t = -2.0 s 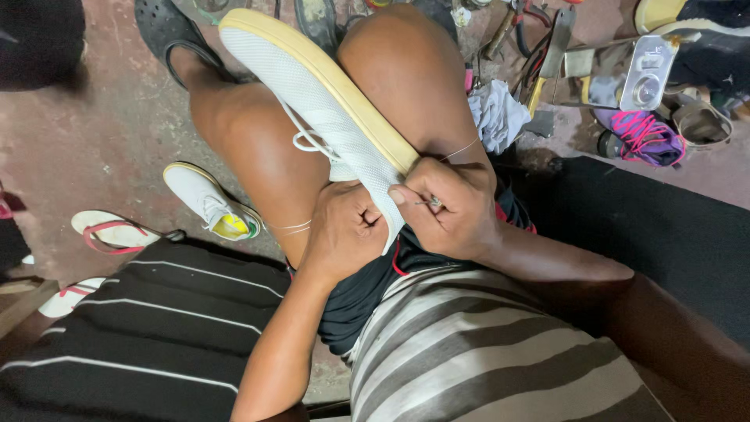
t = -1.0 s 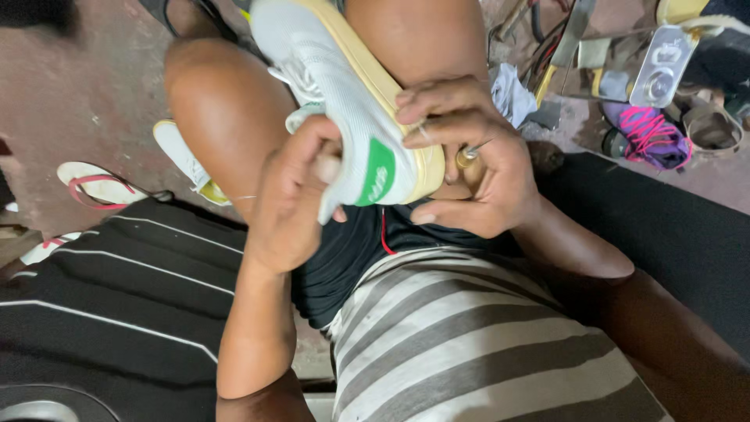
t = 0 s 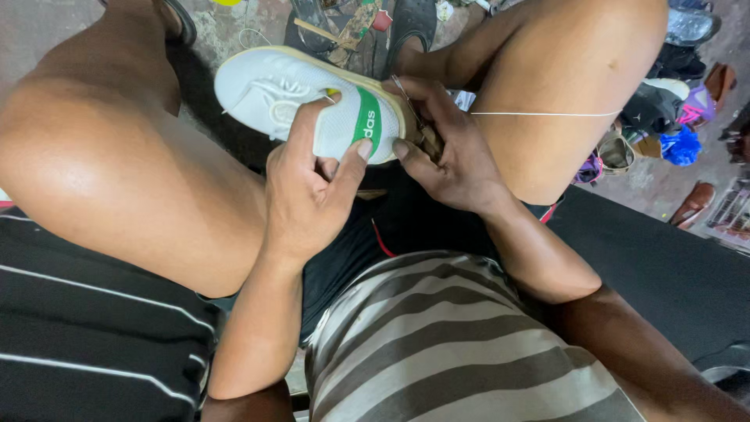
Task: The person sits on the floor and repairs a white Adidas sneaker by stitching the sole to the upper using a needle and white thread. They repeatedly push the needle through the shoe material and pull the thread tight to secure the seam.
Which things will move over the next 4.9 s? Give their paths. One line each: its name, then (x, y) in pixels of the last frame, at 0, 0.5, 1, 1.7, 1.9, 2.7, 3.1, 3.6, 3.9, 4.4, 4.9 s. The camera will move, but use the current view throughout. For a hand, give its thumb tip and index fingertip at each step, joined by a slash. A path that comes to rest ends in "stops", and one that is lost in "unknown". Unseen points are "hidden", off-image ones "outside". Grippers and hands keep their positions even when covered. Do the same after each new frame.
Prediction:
white Adidas sneaker: (314, 105) (320, 107) (283, 77) (372, 81) (374, 76) (331, 60) (312, 59) (317, 74) (337, 85) (370, 97) (385, 72)
wooden-handled stitching awl: (429, 137) (410, 120) (418, 125) (447, 122) (448, 122) (434, 125) (425, 127) (420, 128) (430, 134) (444, 144) (448, 152)
white thread: (521, 114) (512, 103) (530, 105) (548, 106) (547, 105) (537, 110) (532, 117) (531, 121) (538, 118) (547, 124) (551, 120)
left hand: (360, 148)/(339, 102) (349, 112)/(351, 120) (378, 127)/(371, 123) (375, 102)/(373, 100) (375, 101)/(374, 97) (398, 109)/(386, 109) (394, 114)/(375, 114) (389, 114)/(373, 117) (386, 115)/(376, 114) (390, 121)/(386, 115) (395, 141)/(387, 141)
right hand: (394, 146)/(393, 83) (384, 132)/(377, 84) (405, 133)/(397, 82) (423, 126)/(421, 74) (417, 131)/(422, 78) (417, 131)/(418, 76) (411, 135)/(411, 81) (407, 130)/(408, 83) (416, 116)/(407, 94) (445, 95)/(423, 107) (455, 103)/(415, 104)

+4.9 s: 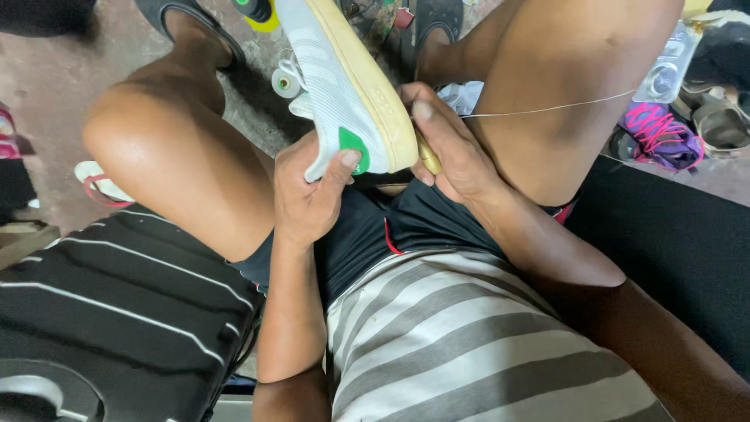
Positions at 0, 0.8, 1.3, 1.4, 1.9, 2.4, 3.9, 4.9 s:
white Adidas sneaker: (346, 82) (357, 81) (318, 77) (326, 77) (320, 71) (306, 70) (359, 76) (314, 81)
wooden-handled stitching awl: (427, 154) (436, 135) (556, 126) (588, 88) (406, 139) (379, 125) (458, 114) (424, 123)
white thread: (539, 110) (522, 94) (455, 120) (448, 95) (418, 98) (403, 92) (237, 161) (293, 146)
left hand: (357, 151)/(356, 149) (377, 150)/(373, 126) (342, 119)/(336, 105) (350, 120)/(341, 109) (341, 121)/(338, 110) (335, 115)/(332, 107) (147, 171)/(138, 167) (324, 124)/(329, 122)
right hand: (426, 103)/(392, 107) (412, 126)/(394, 73) (558, 87)/(532, 109) (600, 46)/(560, 59) (418, 139)/(403, 124) (401, 134)/(380, 114) (426, 109)/(437, 103) (392, 127)/(397, 117)

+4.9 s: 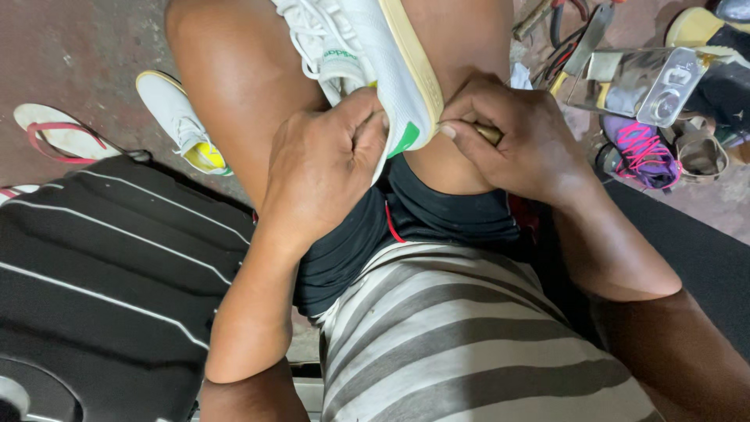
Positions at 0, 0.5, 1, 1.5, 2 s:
wooden-handled stitching awl: (483, 131) (509, 128) (507, 126) (508, 127) (510, 132)
white thread: (346, 137) (377, 132) (388, 136) stops
left hand: (384, 117)/(385, 115) (329, 152)/(335, 95) (353, 154)/(376, 99) (358, 155)/(350, 81) (361, 158)/(373, 93)
right hand: (446, 130)/(454, 120) (470, 124)/(474, 113) (469, 125)/(471, 117) stops

